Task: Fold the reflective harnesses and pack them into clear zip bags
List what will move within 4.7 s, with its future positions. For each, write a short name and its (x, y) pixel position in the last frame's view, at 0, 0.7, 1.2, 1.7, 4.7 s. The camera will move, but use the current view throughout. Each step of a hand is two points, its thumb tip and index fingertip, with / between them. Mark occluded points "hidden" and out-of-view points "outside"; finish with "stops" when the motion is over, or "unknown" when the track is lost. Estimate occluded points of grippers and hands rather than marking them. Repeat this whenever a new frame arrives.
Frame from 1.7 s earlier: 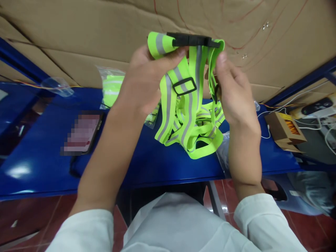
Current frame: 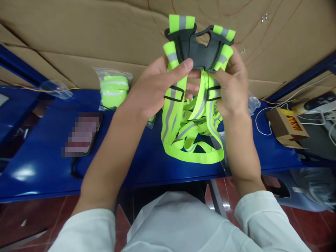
neon green reflective harness with black buckle: (197, 91) (185, 110) (185, 111) (189, 97) (197, 79)
left hand: (195, 65)/(197, 58) (170, 73)/(175, 75) (165, 72)/(169, 74) (190, 76)/(191, 50) (187, 95)/(189, 29)
right hand: (208, 54)/(209, 53) (194, 82)/(192, 72) (201, 85)/(201, 92) (230, 34)/(200, 55) (214, 79)/(217, 55)

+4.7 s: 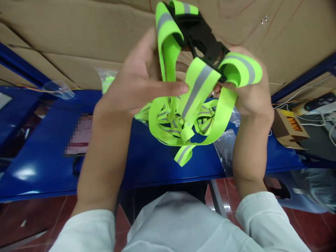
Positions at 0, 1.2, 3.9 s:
neon green reflective harness with black buckle: (198, 80) (193, 93) (187, 76)
left hand: (189, 95)/(192, 32) (195, 50)/(191, 51) (186, 41)/(198, 44)
right hand: (215, 81)/(218, 58) (213, 53)/(207, 63) (195, 70)/(194, 44)

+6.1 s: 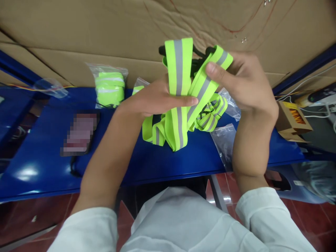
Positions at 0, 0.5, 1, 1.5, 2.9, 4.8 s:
neon green reflective harness with black buckle: (186, 90) (187, 88) (184, 82) (187, 83) (180, 107) (193, 97)
left hand: (200, 100)/(198, 86) (202, 102)/(200, 93) (202, 96)/(201, 80) (202, 108)/(198, 111) (198, 115)/(199, 105) (205, 112)/(207, 101)
right hand: (204, 54)/(204, 79) (211, 47)/(207, 54) (191, 69)/(191, 58) unknown

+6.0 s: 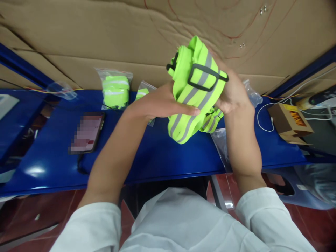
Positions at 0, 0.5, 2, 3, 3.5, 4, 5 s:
neon green reflective harness with black buckle: (194, 87) (185, 94) (218, 73) (185, 78) (190, 75) (190, 73) (190, 77)
left hand: (197, 111)/(194, 93) (198, 112)/(199, 101) (207, 114)/(206, 105) (182, 100)/(179, 98) (188, 97)/(185, 97) (185, 99)/(180, 95) (185, 99)/(181, 98)
right hand: (204, 47)/(188, 59) (187, 100)/(175, 59) unknown

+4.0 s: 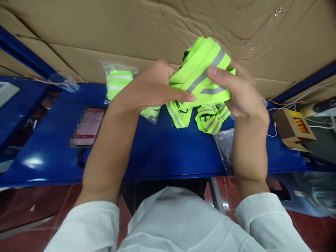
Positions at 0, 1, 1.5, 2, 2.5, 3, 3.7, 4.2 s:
neon green reflective harness with black buckle: (204, 73) (202, 76) (206, 82) (209, 66) (227, 46) (198, 55) (207, 54) (192, 47)
left hand: (195, 99)/(189, 94) (194, 99)/(190, 98) (192, 104)/(187, 111) (202, 90)/(197, 92) (192, 52)/(176, 50) (193, 44)/(207, 43) (210, 68)/(217, 52) (201, 62)/(201, 41)
right hand: (207, 72)/(201, 62) (205, 67)/(207, 49) (215, 65)/(206, 59) (226, 42)/(211, 44) (250, 36)/(243, 35) (210, 67)/(204, 44) unknown

